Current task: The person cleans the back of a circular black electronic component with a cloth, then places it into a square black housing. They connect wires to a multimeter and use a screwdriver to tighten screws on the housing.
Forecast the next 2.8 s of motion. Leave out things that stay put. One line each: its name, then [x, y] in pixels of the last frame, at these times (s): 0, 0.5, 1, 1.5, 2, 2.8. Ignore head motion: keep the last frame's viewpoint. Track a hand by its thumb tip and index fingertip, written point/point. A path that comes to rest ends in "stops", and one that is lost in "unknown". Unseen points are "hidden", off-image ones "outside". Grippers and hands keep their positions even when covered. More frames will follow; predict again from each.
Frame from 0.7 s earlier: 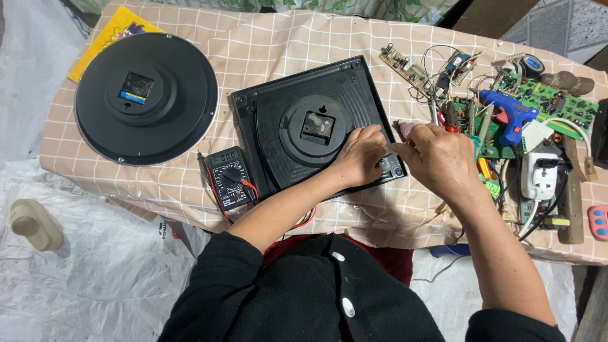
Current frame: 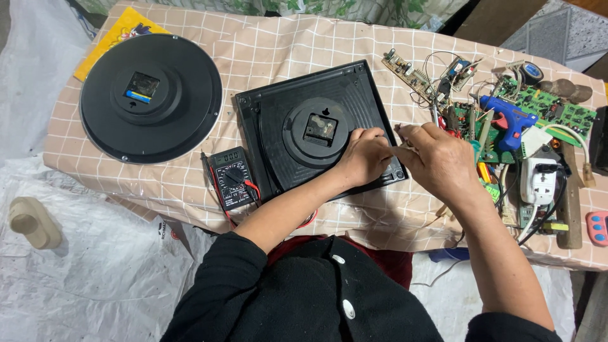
left hand: [389, 162]/[385, 162] [383, 173]/[379, 162] [382, 174]/[379, 163] [386, 175]/[379, 164] [385, 165]/[381, 163] [380, 165]/[383, 159]
right hand: [392, 149]/[401, 137] [404, 148]/[412, 144] [392, 149]/[421, 152] [386, 148]/[425, 155] [399, 159]/[403, 146] [397, 140]/[422, 145]

